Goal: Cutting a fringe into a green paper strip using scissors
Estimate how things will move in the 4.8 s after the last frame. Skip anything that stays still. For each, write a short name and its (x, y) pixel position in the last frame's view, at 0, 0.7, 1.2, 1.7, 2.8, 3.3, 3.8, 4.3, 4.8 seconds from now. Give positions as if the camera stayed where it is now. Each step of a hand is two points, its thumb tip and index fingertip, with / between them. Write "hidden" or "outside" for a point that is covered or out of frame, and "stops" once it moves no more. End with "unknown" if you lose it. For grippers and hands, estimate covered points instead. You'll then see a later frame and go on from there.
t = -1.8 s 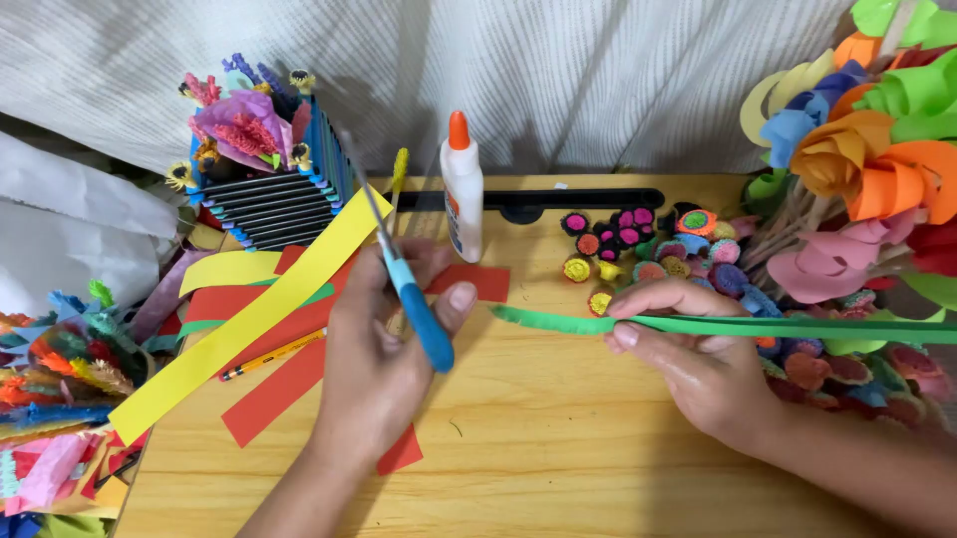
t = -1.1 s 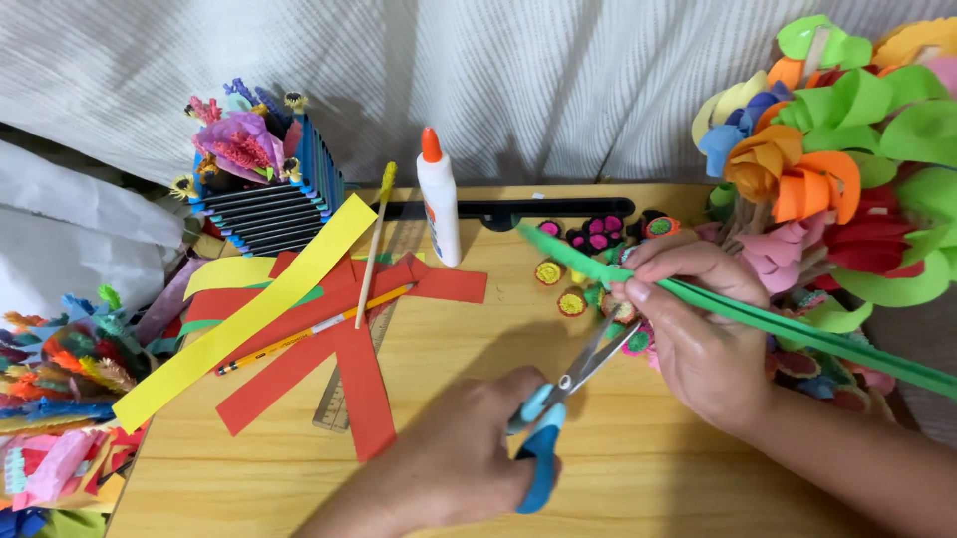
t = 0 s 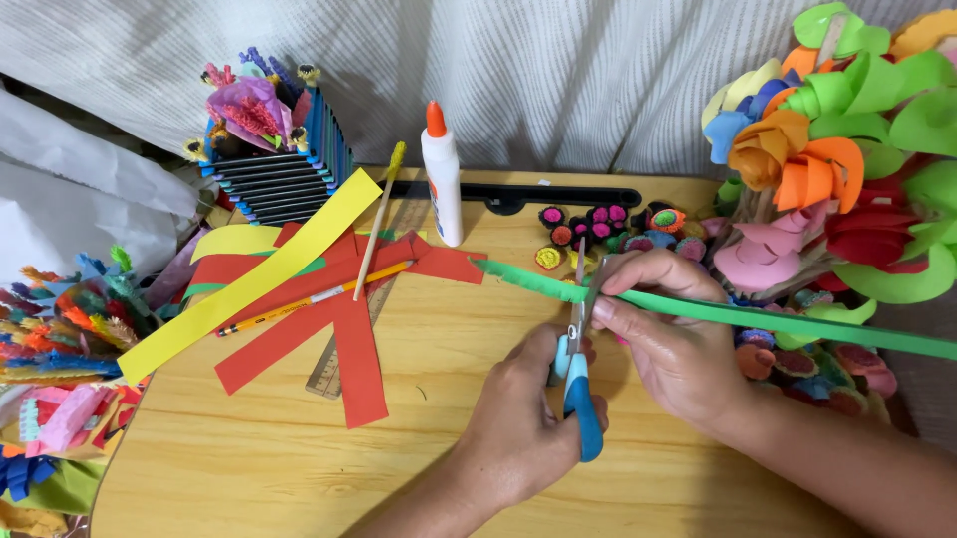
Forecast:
left hand: (595, 407)/(587, 352) (589, 410)/(590, 351) (585, 412)/(584, 365) (582, 411)/(587, 367) (580, 413)/(589, 370) (588, 426)/(590, 376) stops

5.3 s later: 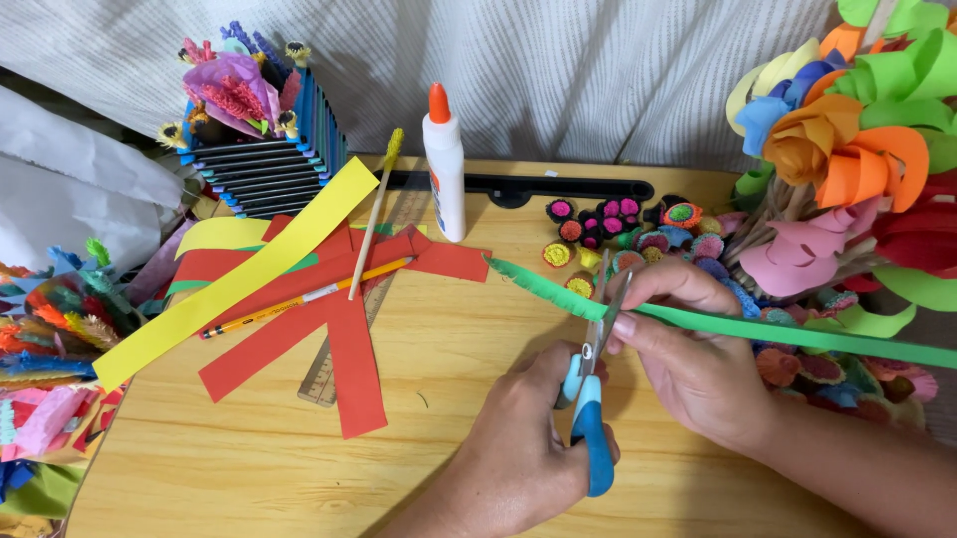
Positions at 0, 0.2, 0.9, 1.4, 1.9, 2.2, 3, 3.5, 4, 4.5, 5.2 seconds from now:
left hand: (601, 437)/(598, 384) (597, 434)/(597, 384) (596, 435)/(580, 392) (596, 436)/(593, 381) (598, 440)/(605, 391) stops

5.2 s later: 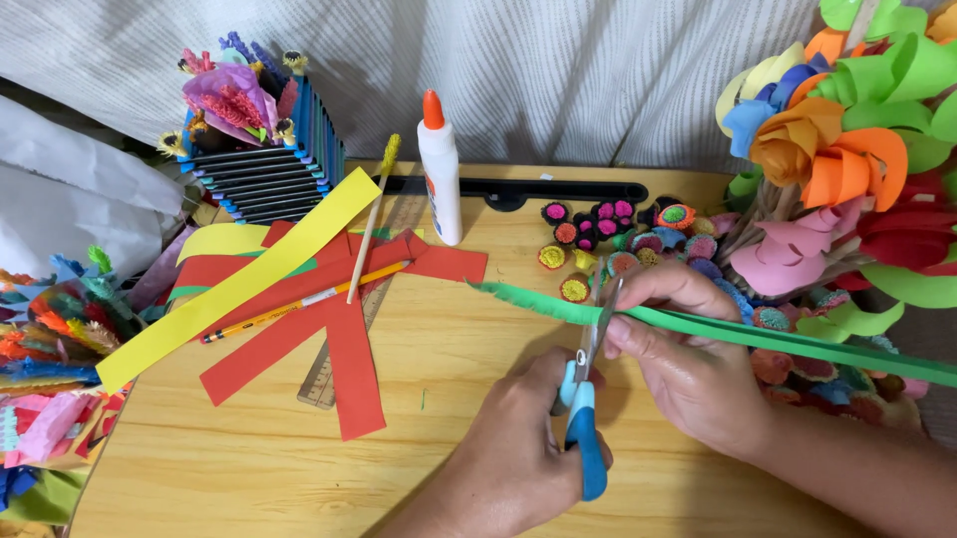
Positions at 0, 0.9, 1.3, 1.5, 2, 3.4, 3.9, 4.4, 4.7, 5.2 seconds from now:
left hand: (599, 448)/(596, 390) (598, 444)/(606, 390) (593, 439)/(598, 386) (582, 431)/(589, 390) (596, 446)/(601, 389) (590, 438)/(592, 393) (593, 448)/(593, 391) (592, 444)/(593, 379) (588, 442)/(591, 387) (595, 445)/(595, 380)

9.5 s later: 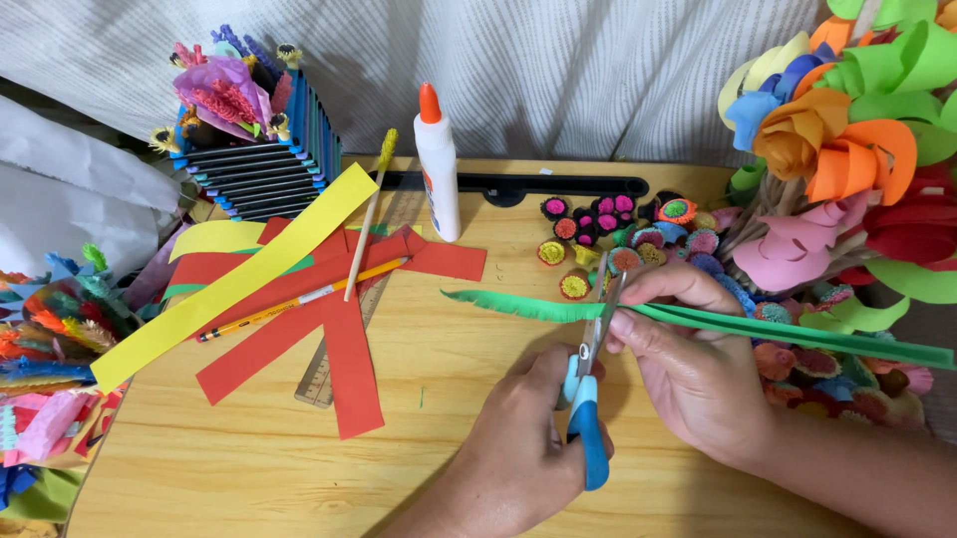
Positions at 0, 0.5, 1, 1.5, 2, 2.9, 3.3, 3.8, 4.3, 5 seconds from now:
left hand: (595, 435)/(595, 379) (602, 446)/(599, 387) (597, 440)/(595, 389) (592, 436)/(595, 386) (588, 430)/(594, 387) (587, 434)/(577, 393) (592, 434)/(579, 394) (596, 439)/(597, 385) (596, 439)/(595, 388) (597, 437)/(602, 390)

